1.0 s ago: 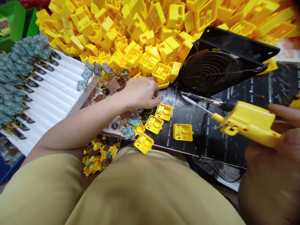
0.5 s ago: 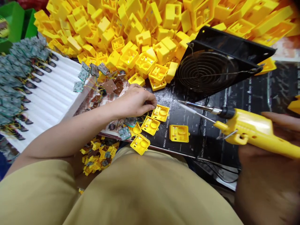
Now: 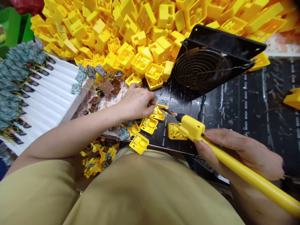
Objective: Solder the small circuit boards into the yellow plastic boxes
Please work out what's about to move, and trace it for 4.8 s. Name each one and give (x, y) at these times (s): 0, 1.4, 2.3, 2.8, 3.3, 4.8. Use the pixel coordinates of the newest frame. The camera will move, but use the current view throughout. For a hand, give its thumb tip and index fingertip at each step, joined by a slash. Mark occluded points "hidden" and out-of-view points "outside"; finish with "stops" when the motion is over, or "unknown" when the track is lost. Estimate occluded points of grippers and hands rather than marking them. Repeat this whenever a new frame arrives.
yellow soldering gun: (195, 130) (202, 118) (215, 121) (179, 115) (186, 101) hidden
yellow plastic box: (139, 144) (139, 144) (131, 143) hidden hidden hidden
yellow plastic box: (177, 131) (178, 132) (185, 130) (162, 128) (160, 118) (154, 124)
left hand: (151, 106)/(150, 109) (128, 103)/(134, 102) (152, 134)/(160, 119) (115, 87)/(114, 81) (88, 10)/(95, 13) (144, 122)/(144, 124)
right hand: (196, 141)/(203, 142) (179, 143)/(180, 133) (181, 136)/(185, 126) (163, 134)/(162, 126) (161, 128)/(164, 115) unknown

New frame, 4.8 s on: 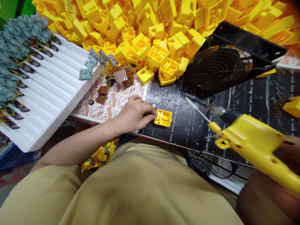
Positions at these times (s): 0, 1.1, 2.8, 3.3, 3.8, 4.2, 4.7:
yellow soldering gun: hidden (212, 141) hidden (210, 134) (220, 84) (196, 61) (204, 108)
yellow plastic box: (169, 67) (169, 67) (169, 67) (169, 67) (169, 67) (173, 86) (177, 117)
left hand: (154, 116)/(153, 118) (154, 118)/(150, 121) (155, 113)/(153, 115) (154, 113)/(153, 115) (155, 114)/(153, 114) (160, 122)/(161, 111) (145, 104)/(142, 96)

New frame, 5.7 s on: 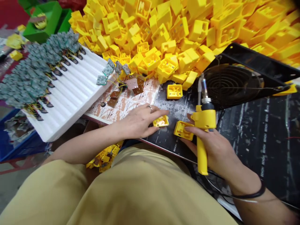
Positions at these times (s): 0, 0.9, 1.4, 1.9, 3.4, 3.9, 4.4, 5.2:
yellow soldering gun: (204, 120) (183, 114) (190, 131) (201, 156) (199, 145) (221, 146) (205, 123) (205, 114)
yellow plastic box: (184, 130) (171, 127) (180, 131) (180, 131) (180, 131) (180, 131) (179, 132) (173, 124)
left hand: (159, 129)/(168, 114) (136, 44)/(138, 47) (154, 118)/(155, 120) (154, 120)/(154, 122) (156, 117)/(155, 118) (156, 116)/(155, 118) (158, 111)/(158, 104) (121, 9)/(113, 11)
right hand: (184, 137)/(184, 128) (163, 133)/(166, 124) unknown

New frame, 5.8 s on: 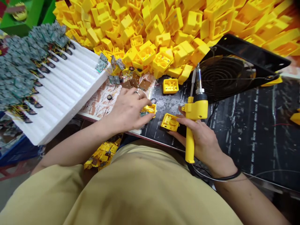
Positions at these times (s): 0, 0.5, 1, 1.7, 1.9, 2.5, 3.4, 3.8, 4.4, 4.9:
yellow soldering gun: (195, 111) (214, 122) (202, 150) (204, 143) (195, 141) (210, 138) (204, 139) (194, 136) (224, 129) (174, 72)
left hand: (151, 111)/(148, 106) (155, 116)/(153, 119) (154, 119)/(151, 122) (155, 118)/(151, 121) (155, 118)/(152, 121) (155, 118)/(151, 120) (158, 111)/(155, 114) (158, 112)/(154, 113) (158, 111)/(154, 113) (163, 127)/(167, 112)
right hand: (173, 132)/(177, 120) (187, 142)/(192, 134) (208, 163)/(211, 159) (206, 152)/(216, 154) (199, 154)/(209, 157) (214, 147)/(221, 133) (204, 154)/(206, 146) (196, 148)/(202, 149) (213, 151)/(245, 124) (174, 88)/(167, 85)

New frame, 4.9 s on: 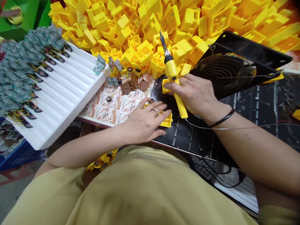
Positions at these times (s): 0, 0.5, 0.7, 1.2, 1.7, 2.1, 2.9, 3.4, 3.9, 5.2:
yellow soldering gun: (172, 72) (193, 96) (200, 95) (222, 103) (212, 121) (206, 133) (210, 134) (210, 133) (225, 138) hidden
yellow plastic box: (165, 119) (153, 135) stops
yellow plastic box: (167, 86) (177, 112) (175, 115) (171, 115) stops
left hand: (162, 127)/(166, 112) (150, 93)/(149, 91) (153, 95)/(153, 97) (160, 108)/(161, 109) (163, 107)/(162, 109) (164, 107)/(162, 109) (165, 107)/(162, 108) (164, 108)/(161, 108) (162, 112)/(162, 114) (164, 112)/(160, 115)
right hand: (173, 88)/(166, 85) (180, 120)/(178, 111) (177, 123)/(181, 109) (182, 127)/(188, 118) unknown

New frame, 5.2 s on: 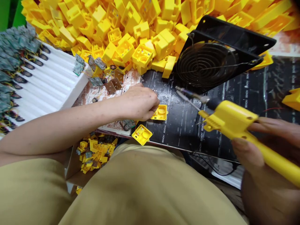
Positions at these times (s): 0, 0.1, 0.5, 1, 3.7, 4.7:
yellow soldering gun: hidden hidden hidden (215, 137) (197, 134) hidden

